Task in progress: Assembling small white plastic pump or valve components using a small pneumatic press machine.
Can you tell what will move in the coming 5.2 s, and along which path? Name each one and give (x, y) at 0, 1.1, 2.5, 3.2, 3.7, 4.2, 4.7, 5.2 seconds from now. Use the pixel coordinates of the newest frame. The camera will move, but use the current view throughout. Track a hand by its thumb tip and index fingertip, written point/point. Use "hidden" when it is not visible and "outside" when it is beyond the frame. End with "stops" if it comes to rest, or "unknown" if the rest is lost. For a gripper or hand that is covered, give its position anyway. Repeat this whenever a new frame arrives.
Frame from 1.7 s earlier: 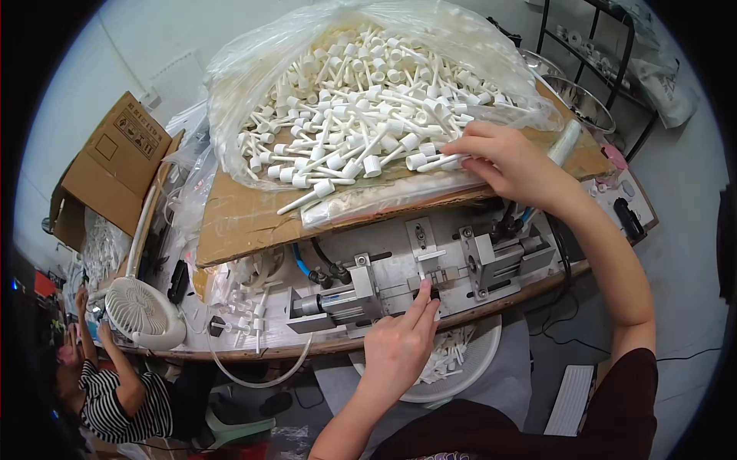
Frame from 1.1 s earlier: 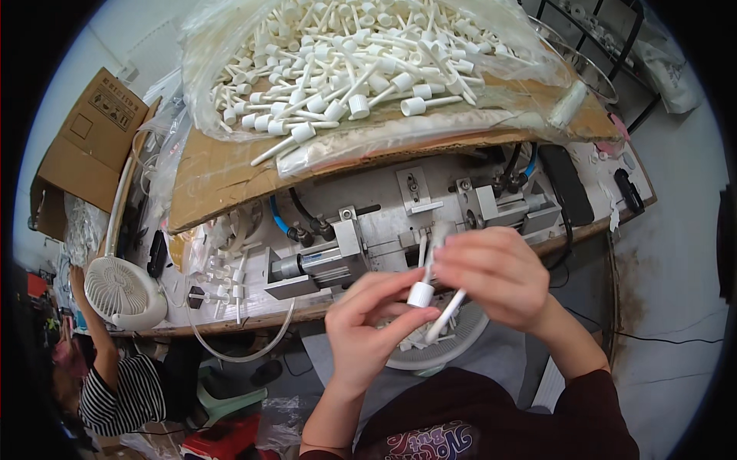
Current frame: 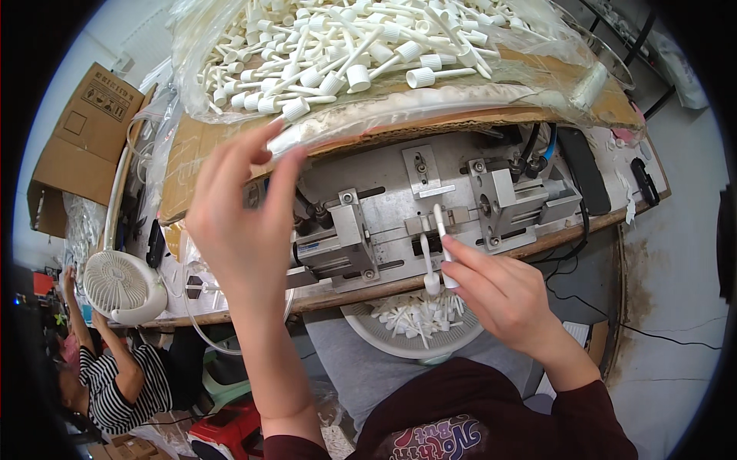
white plastic cap with stem: (286, 116) (423, 229) hidden hidden hidden hidden hidden hidden
white plastic cap with stem: hidden hidden (423, 231) (425, 251) hidden hidden hidden hidden
white plastic cap with stem: hidden (455, 38) (502, 211) (459, 242) (421, 223) (425, 233) hidden hidden
white plastic cap with stem: hidden hidden hidden hidden (323, 84) (314, 106) (422, 228) (422, 217)
left hand: (301, 152)/(278, 134) (431, 290)/(432, 268) (433, 289)/(438, 265) (376, 199)/(361, 176) (337, 82)/(324, 70) (316, 150)/(303, 124) (429, 293)/(431, 271) (432, 279)/(437, 255)
right hand: (464, 288)/(454, 266) (455, 55)/(457, 30) (530, 238)/(526, 201) (480, 267)/(483, 252) (435, 280)/(431, 264) (423, 254)/(435, 228) (396, 75)/(399, 31) (452, 24)/(465, 21)

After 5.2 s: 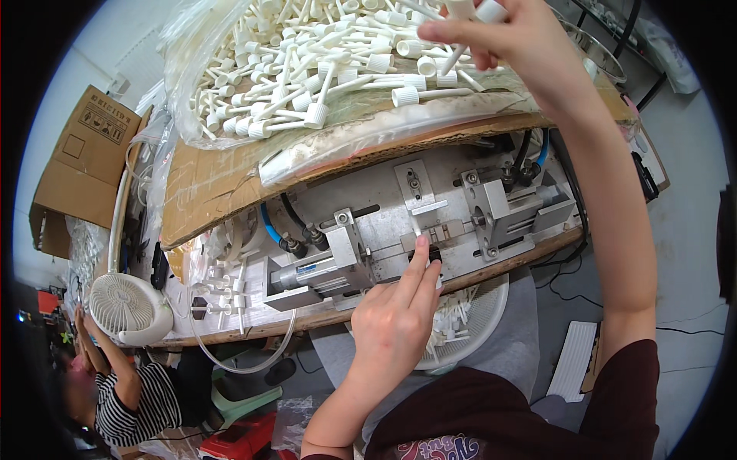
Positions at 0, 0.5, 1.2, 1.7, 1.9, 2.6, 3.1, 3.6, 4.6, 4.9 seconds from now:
white plastic cap with stem: hidden (415, 269) (418, 239) (415, 303) hidden hidden hidden hidden hidden hidden
white plastic cap with stem: hidden (436, 268) (505, 286) (422, 311) (419, 249) (424, 258) hidden hidden hidden hidden
white plastic cap with stem: hidden (463, 285) (523, 305) (508, 288) (516, 283) (471, 305) (419, 240) (426, 265) hidden hidden
white plastic cap with stem: hidden (481, 295) (538, 293) (522, 284) (526, 284) (471, 251) (519, 257) (444, 259) (437, 257) hidden
white plastic cap with stem: hidden hidden hidden hidden hidden hidden hidden hidden (418, 318) (416, 256)
left hand: (431, 292)/(434, 268) (434, 315)/(433, 284) (428, 296)/(429, 266) (436, 360)/(423, 318) (427, 302)/(427, 279) (467, 339)/(464, 305) (430, 292)/(429, 270) (346, 193)/(325, 164) (437, 323)/(429, 286) (436, 304)/(425, 281)
right hand: (434, 37)/(447, 32) (442, 307)/(436, 293) (488, 297)/(500, 270) (489, 295)/(483, 271) (493, 280)/(491, 261) (469, 293)/(457, 266) (482, 302)/(502, 245) (456, 302)/(453, 281) (395, 89)/(403, 70) (395, 108)/(403, 88)

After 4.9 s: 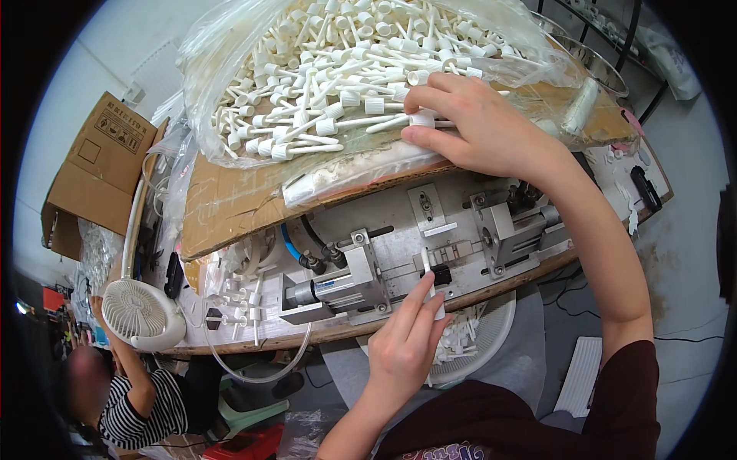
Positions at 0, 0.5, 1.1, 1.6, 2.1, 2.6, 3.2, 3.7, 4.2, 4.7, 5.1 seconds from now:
white plastic cap with stem: (430, 274) (431, 250) (439, 288) hidden hidden hidden hidden hidden hidden hidden hidden
white plastic cap with stem: hidden hidden (463, 304) (435, 268) (432, 262) hidden hidden hidden hidden hidden hidden
white plastic cap with stem: hidden hidden (469, 261) (507, 275) (492, 286) (448, 294) (429, 257) (433, 316) hidden hidden hidden
white plastic cap with stem: (412, 120) (446, 90) (494, 296) (526, 300) (518, 296) (500, 299) (542, 318) (463, 276) (431, 250) (442, 297) hidden
white plastic cap with stem: hidden hidden hidden hidden hidden hidden hidden hidden hidden (422, 230) (457, 292)
white plastic cap with stem: hidden hidden hidden hidden hidden hidden hidden hidden hidden (371, 275) (350, 332)
left hand: (447, 319)/(437, 297) (441, 309)/(443, 286) (470, 351)/(476, 330) (439, 319)/(444, 297) (444, 317)/(448, 293) (454, 337)/(455, 312) (444, 310)/(443, 288) (271, 161)/(279, 119) (283, 149)/(298, 118) (341, 249)/(370, 208) (366, 305)/(377, 284)
right hand: (412, 133)/(419, 114) (420, 96)/(432, 84) (472, 273)/(457, 279) (509, 283)/(497, 287) (489, 295)/(483, 298) (476, 307)/(468, 311) (499, 338)/(502, 304) (464, 319)/(464, 296) (454, 306)/(456, 302) (462, 327)/(457, 272) (468, 331)/(469, 306)

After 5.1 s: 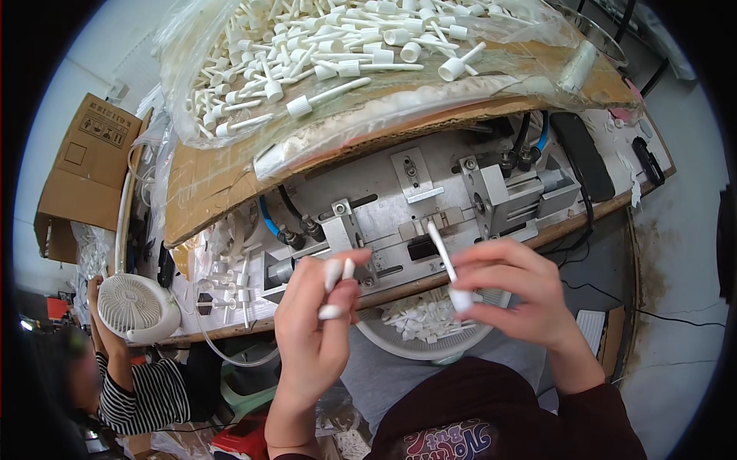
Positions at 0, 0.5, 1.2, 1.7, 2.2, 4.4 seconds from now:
white plastic cap with stem: (447, 264) (418, 224) hidden hidden hidden hidden
white plastic cap with stem: (348, 271) (366, 320) (434, 263) (417, 228) (419, 238) hidden
white plastic cap with stem: (332, 276) (325, 289) (352, 298) (333, 304) (353, 313) hidden
white plastic cap with stem: (330, 312) (322, 318) (347, 328) (334, 326) (339, 330) (451, 338)
left hand: (346, 281)/(358, 259) (340, 289)/(366, 298) (368, 297)/(381, 270) (334, 303)/(367, 304) (354, 307)/(372, 269) (461, 374)/(451, 358)
right hand: (461, 307)/(460, 280) (445, 284)/(434, 265) (452, 302)/(445, 278) (444, 282)/(434, 261) (434, 312)/(416, 291) unknown

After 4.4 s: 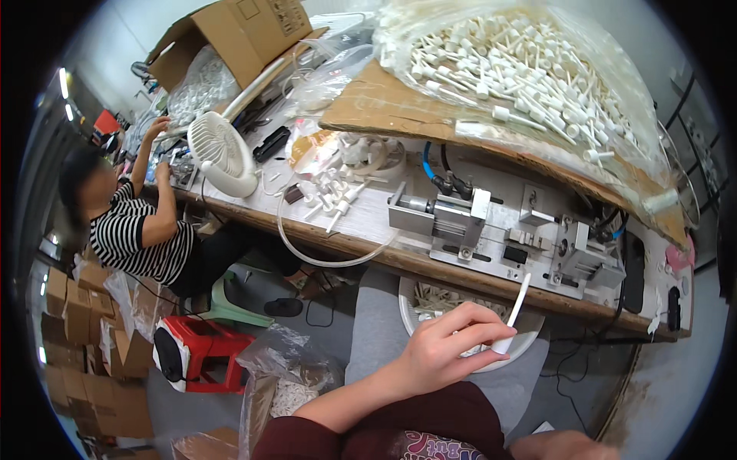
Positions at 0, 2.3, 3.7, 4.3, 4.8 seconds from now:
white plastic cap with stem: (514, 315) (503, 310) (518, 237) (514, 260) hidden
white plastic cap with stem: (598, 155) (598, 155) (588, 163) (527, 259) (518, 233)
left hand: (500, 353)/(509, 329) (489, 346)/(496, 326) (508, 284)/(517, 264) (514, 170)/(512, 149) (510, 121)/(510, 111)

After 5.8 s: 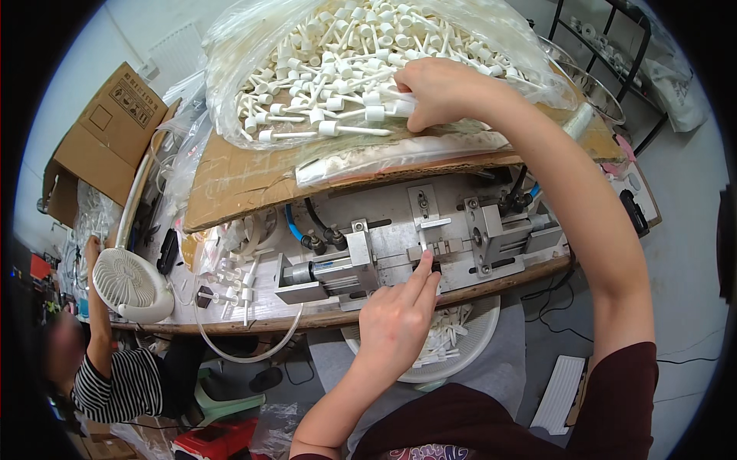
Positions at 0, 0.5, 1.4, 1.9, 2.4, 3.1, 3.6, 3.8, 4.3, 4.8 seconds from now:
white plastic cap with stem: hidden hidden (439, 201) (413, 282) (423, 248) (423, 268) hidden hidden hidden hidden
white plastic cap with stem: hidden hidden (499, 219) (523, 246) (519, 264) (512, 279) (488, 293) (477, 292) (433, 288) (420, 251)
left hand: (433, 297)/(433, 276) (431, 299)/(432, 277) (429, 282)/(391, 206) (432, 324)/(422, 290) (429, 299)/(433, 273) outside/(540, 339) outside outside (424, 401)/(440, 453) outside
right hand: (422, 120)/(419, 101) (427, 106)/(420, 95) (470, 215)/(458, 189) (499, 272)/(501, 217) (547, 298)/(504, 233) (482, 327)/(510, 295) (458, 334)/(484, 308) (454, 329)/(473, 306) (433, 325)/(436, 305) (436, 299)/(434, 286)

